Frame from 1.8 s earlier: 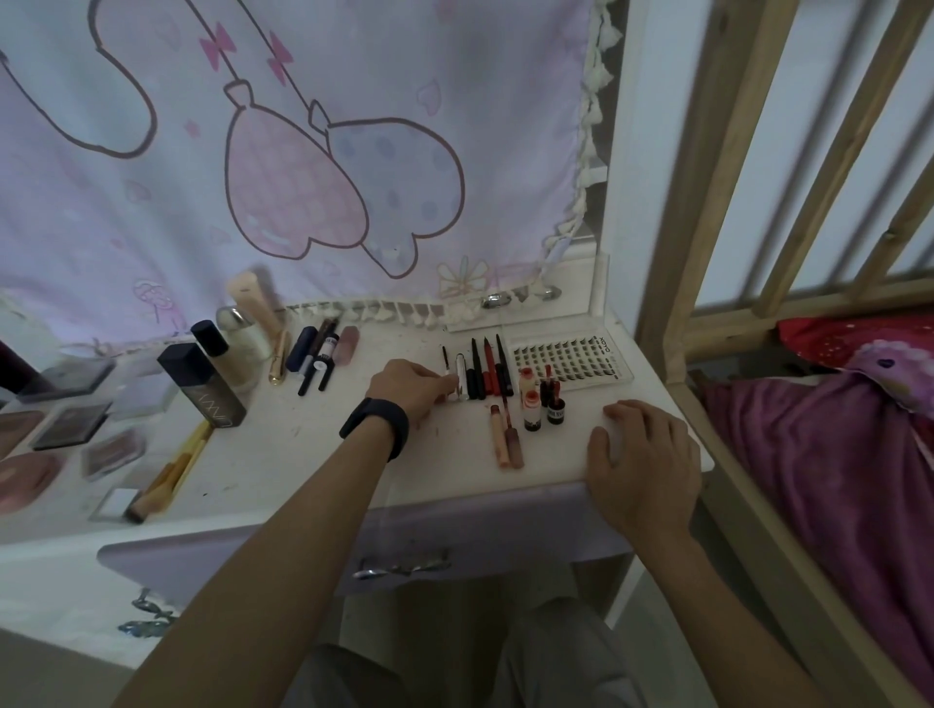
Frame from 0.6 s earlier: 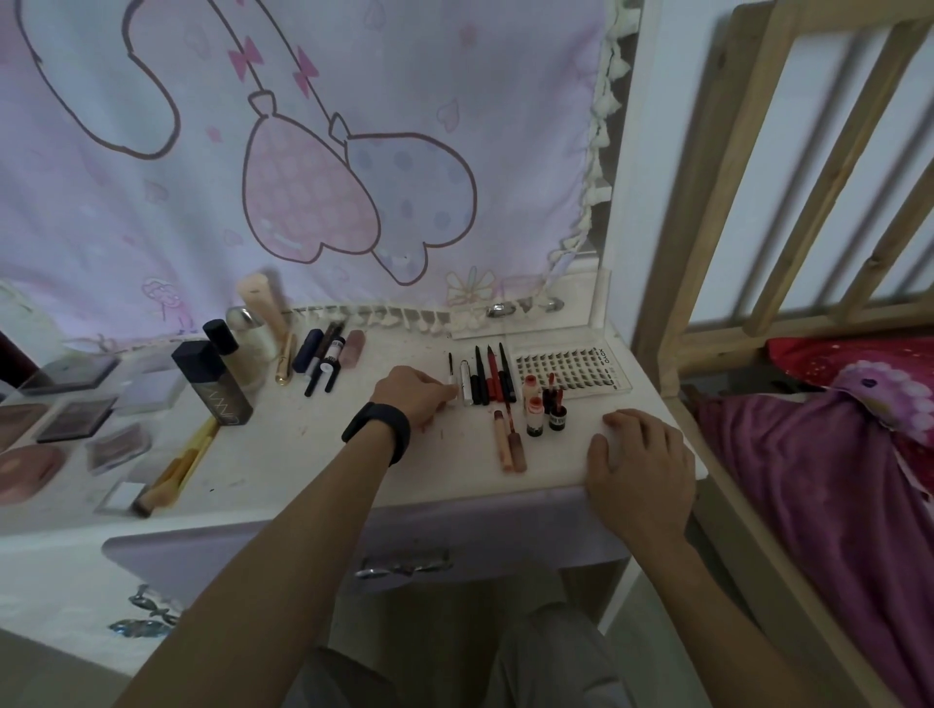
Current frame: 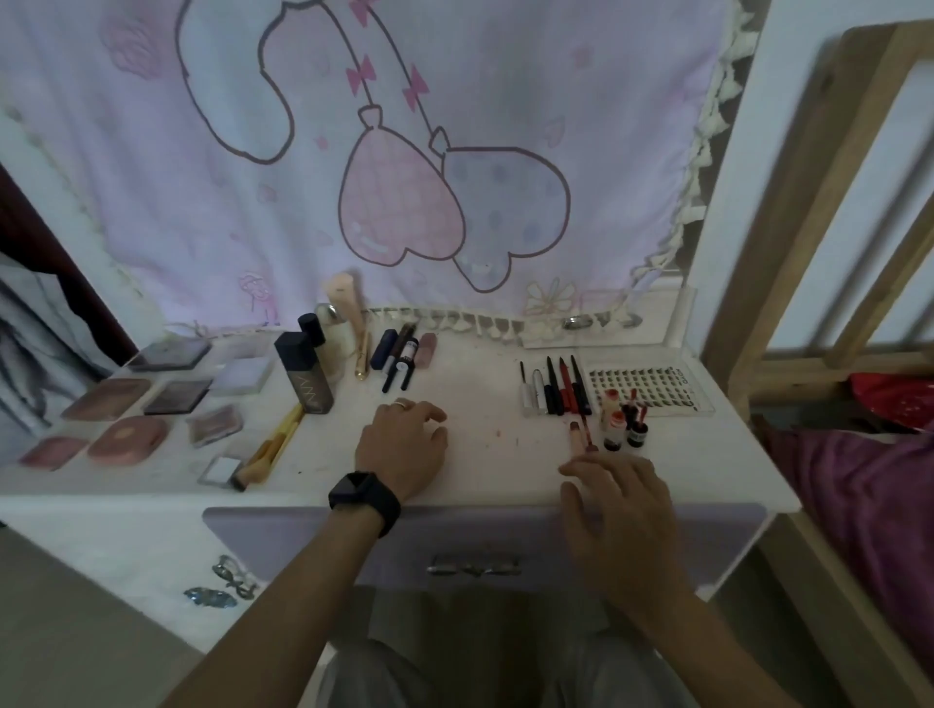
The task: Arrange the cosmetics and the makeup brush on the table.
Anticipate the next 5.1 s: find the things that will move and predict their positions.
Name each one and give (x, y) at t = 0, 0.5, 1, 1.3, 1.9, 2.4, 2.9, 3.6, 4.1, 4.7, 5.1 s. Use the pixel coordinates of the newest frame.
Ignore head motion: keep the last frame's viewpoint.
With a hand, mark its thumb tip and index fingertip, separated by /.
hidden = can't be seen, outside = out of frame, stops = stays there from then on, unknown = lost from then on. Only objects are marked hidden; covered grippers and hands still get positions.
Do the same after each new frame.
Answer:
pink lip gloss bottle: (425, 352) (425, 352) (450, 372) (448, 403) (449, 436) (457, 442) (480, 463) (461, 484) (466, 480) stops
pink lip gloss cap with wand: hidden hidden hidden hidden hidden hidden hidden (475, 482) (483, 479) (492, 474) (496, 472)
left hand: (440, 422)/(441, 413) (438, 378)/(430, 333) (456, 359)/(443, 360) (460, 388)/(435, 377) (442, 417)/(440, 410) (453, 455)/(465, 423) (468, 456)/(472, 464) (449, 456)/(461, 494) (451, 456)/(460, 495) (456, 453)/(484, 480) (457, 450)/(485, 483)
right hand: (571, 485)/(571, 471) (470, 470)/(471, 461) (470, 473)/(469, 459) (472, 472)/(471, 462) (458, 475)/(467, 449) (492, 456)/(485, 466) (497, 442)/(473, 492) (481, 475)/(473, 479) (478, 468)/(478, 465) (483, 456)/(486, 454) (485, 466)/(485, 452)

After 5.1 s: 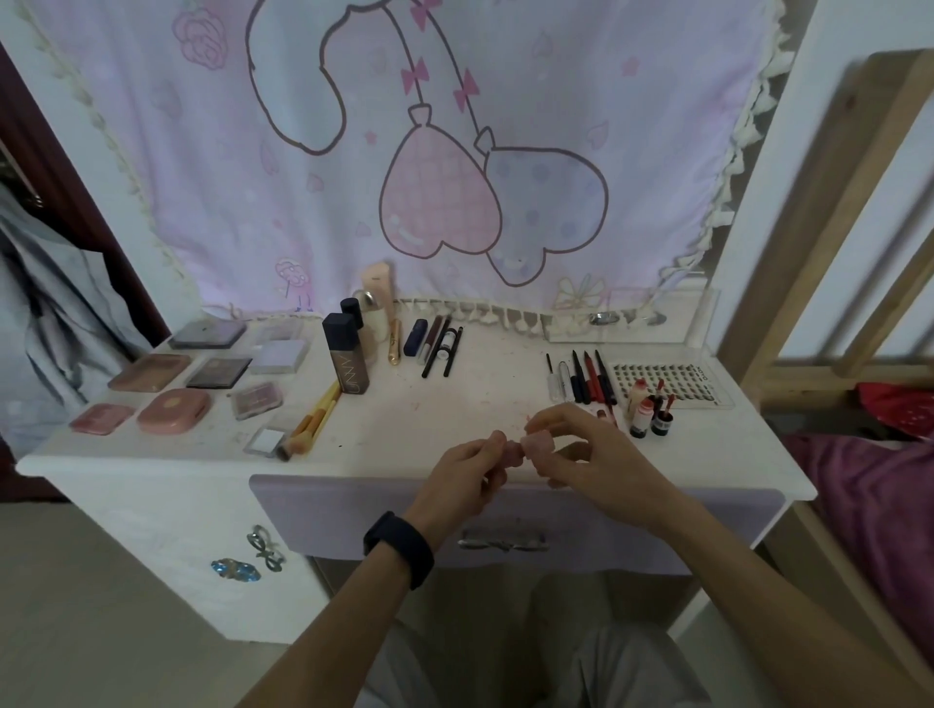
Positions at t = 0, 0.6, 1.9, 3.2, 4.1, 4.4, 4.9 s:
right hand: (528, 439)/(526, 427) (532, 434)/(533, 442) (532, 427)/(532, 403) (535, 425)/(527, 412) (532, 426)/(527, 424) stops

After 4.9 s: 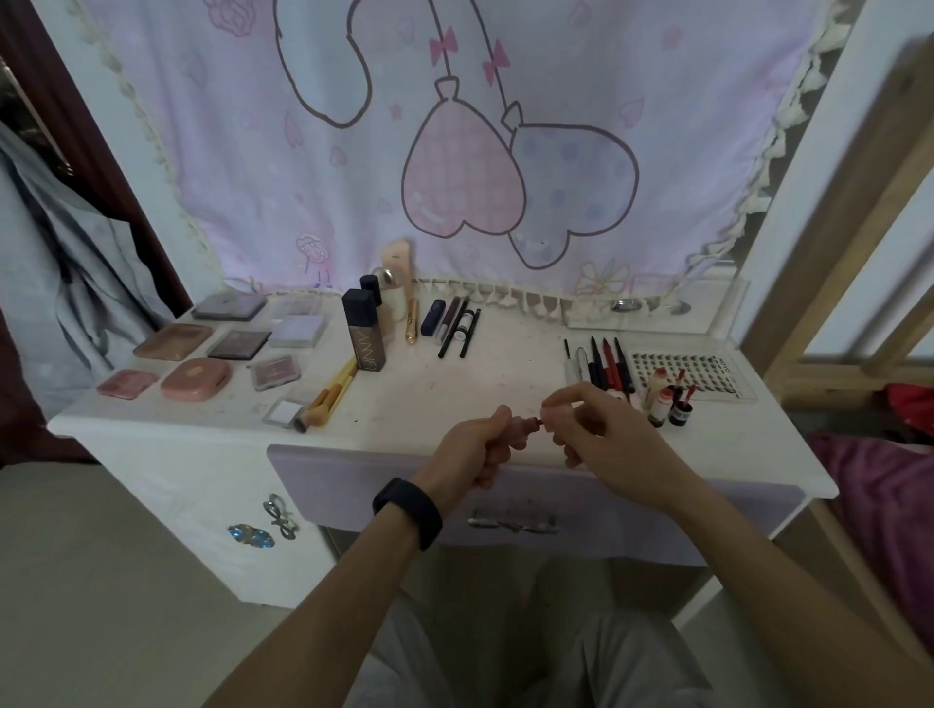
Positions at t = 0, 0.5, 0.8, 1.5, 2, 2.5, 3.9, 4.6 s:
pink lip gloss bottle: (520, 428) (504, 423) (515, 423) (510, 390) (630, 382) (677, 423) stops
pink lip gloss cap with wand: (556, 419) (566, 398) (565, 408) (615, 413) (757, 459) (719, 432) (693, 438) (695, 432)
left hand: (502, 404)/(525, 441) (488, 403)/(516, 430) (501, 402)/(525, 435) (507, 380)/(524, 396) (634, 375)/(630, 390) (687, 430)/(671, 416) (683, 438)/(648, 431) (508, 400)/(509, 383)
right hand: (549, 408)/(544, 411) (567, 390)/(554, 387) (557, 403)/(549, 399) (609, 419)/(603, 412) (750, 463)/(724, 456) (706, 433)/(712, 432) (689, 435)/(693, 424) (602, 478)/(599, 464)

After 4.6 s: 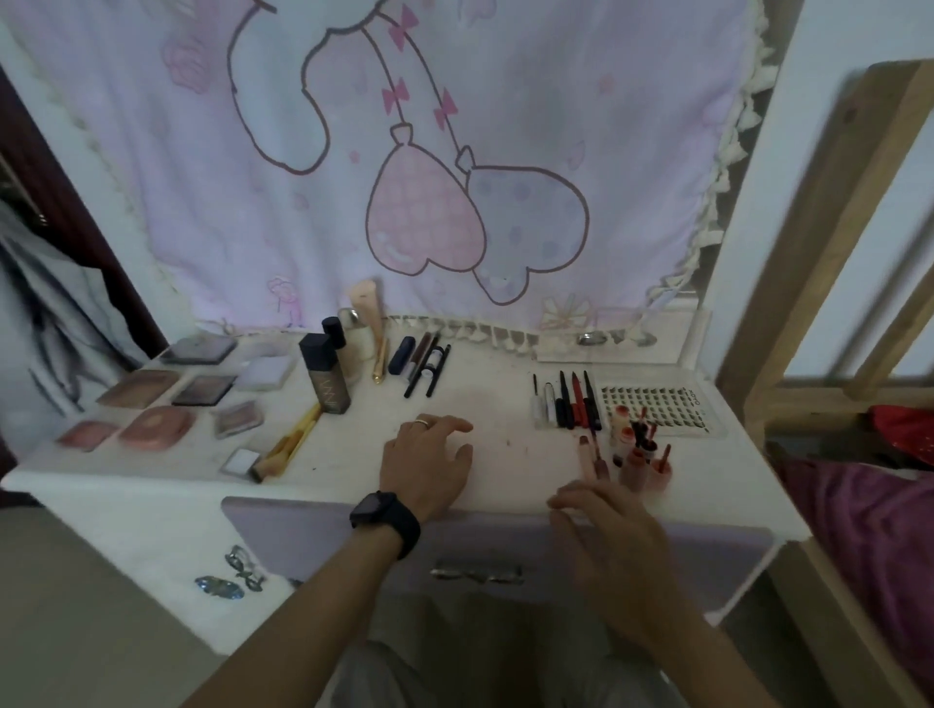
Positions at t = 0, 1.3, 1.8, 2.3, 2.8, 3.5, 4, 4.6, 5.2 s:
thin black makeup pencil: (438, 371) (450, 425) (468, 468) (568, 445) (501, 449) (485, 426) (516, 398) (525, 399) (528, 398)
short black pencil cap: hidden hidden hidden (342, 457) (473, 456) (474, 437) (508, 400) (513, 393) (518, 400)
left hand: (467, 442)/(470, 424) (407, 427)/(412, 423) (428, 485)/(434, 466) (337, 465)/(346, 453) (478, 444)/(490, 444) (485, 417)/(489, 432) (523, 389)/(511, 406) (529, 388)/(510, 407) (532, 393)/(511, 408)
right hand: (559, 526)/(556, 510) (457, 461)/(468, 453) (491, 443)/(506, 490) (626, 437)/(622, 495) (527, 470)/(502, 495) (550, 496)/(552, 487) (711, 483)/(713, 461) (707, 476)/(703, 460) (704, 477)/(702, 459)

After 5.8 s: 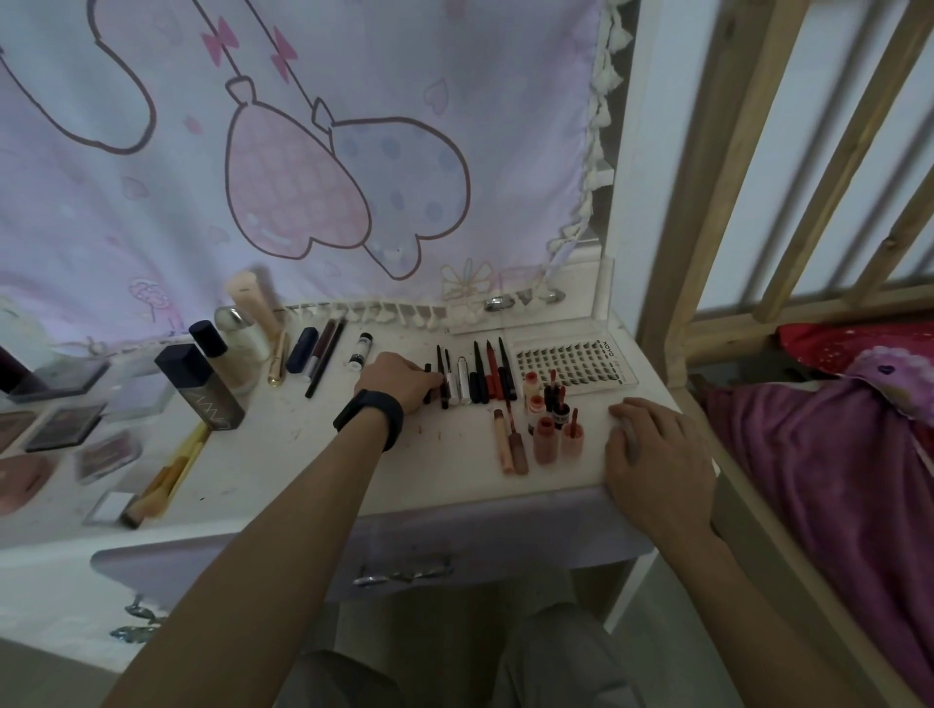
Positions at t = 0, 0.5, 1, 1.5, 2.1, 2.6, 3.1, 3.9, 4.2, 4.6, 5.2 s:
white and black lip tint tube: (360, 352) (360, 352) (360, 352) (360, 352) (360, 352) (374, 362) (366, 441) (402, 481) (393, 480) (392, 478) (369, 486)
black lip tint cap with wand: hidden hidden hidden hidden hidden hidden (369, 436) (382, 462) (388, 473) (396, 488) (374, 494)
left hand: (439, 372)/(429, 395) (437, 367)/(426, 386) (429, 376)/(427, 380) (395, 405)/(403, 400) (344, 413)/(350, 393) (366, 366)/(353, 375) (334, 457)/(339, 439) (351, 451)/(348, 518) (348, 454)/(344, 523) (369, 498)/(366, 476) (336, 498)/(347, 486)
right hand: (620, 434)/(619, 414) (619, 433)/(618, 415) (621, 432)/(618, 415) (626, 434)/(621, 414) (388, 488)/(391, 470) (387, 488)/(388, 467) (370, 464)/(385, 432) (403, 443)/(401, 519) (383, 450)/(393, 510) (390, 454)/(394, 507) (378, 480)/(380, 489)

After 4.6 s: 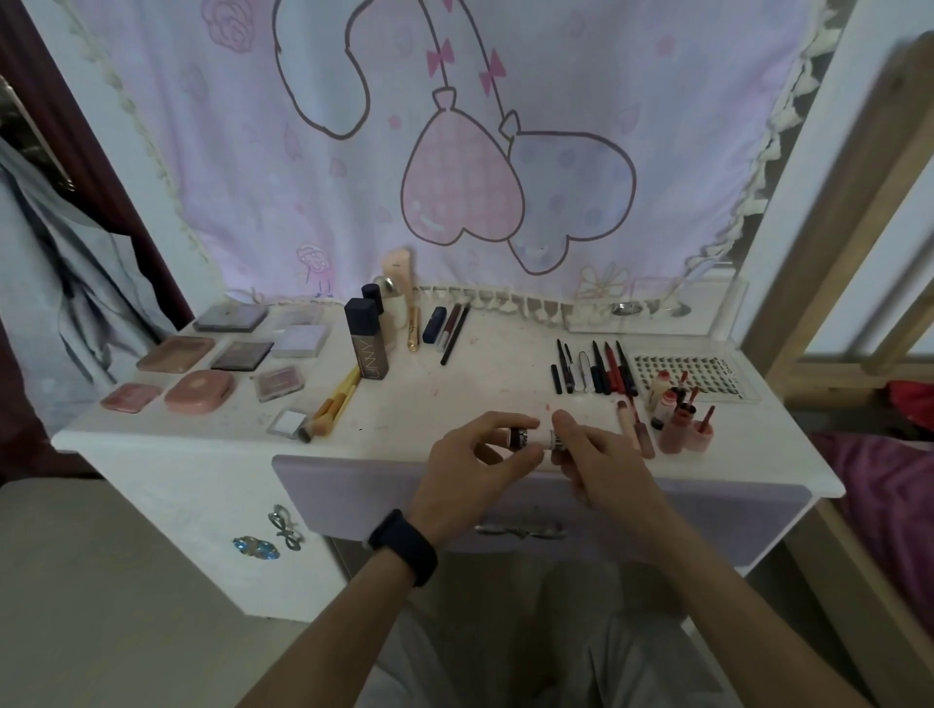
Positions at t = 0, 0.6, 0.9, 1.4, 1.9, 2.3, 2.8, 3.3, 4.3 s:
white and black lip tint tube: (536, 438) (512, 442) (511, 445) (508, 448) (506, 446) (505, 446) (490, 442) (489, 436) (691, 289)
black lip tint cap with wand: (559, 439) (536, 442) (539, 446) (536, 447) (540, 447) (540, 444) (548, 432) (561, 439) (844, 396)
left hand: (539, 442)/(538, 423) (508, 437)/(513, 431) (505, 443)/(509, 434) (497, 445)/(504, 440) (492, 441)/(507, 439) (492, 438)/(509, 441) (477, 435)/(496, 438) (475, 430)/(491, 438) (699, 284)/(696, 300)
right hand: (555, 410)/(547, 458) (539, 432)/(536, 440) (540, 425)/(537, 441) (538, 435)/(533, 439) (539, 435)/(539, 436) (538, 426)/(535, 442) (541, 441)/(536, 424) (558, 451)/(553, 427) (835, 403)/(828, 403)

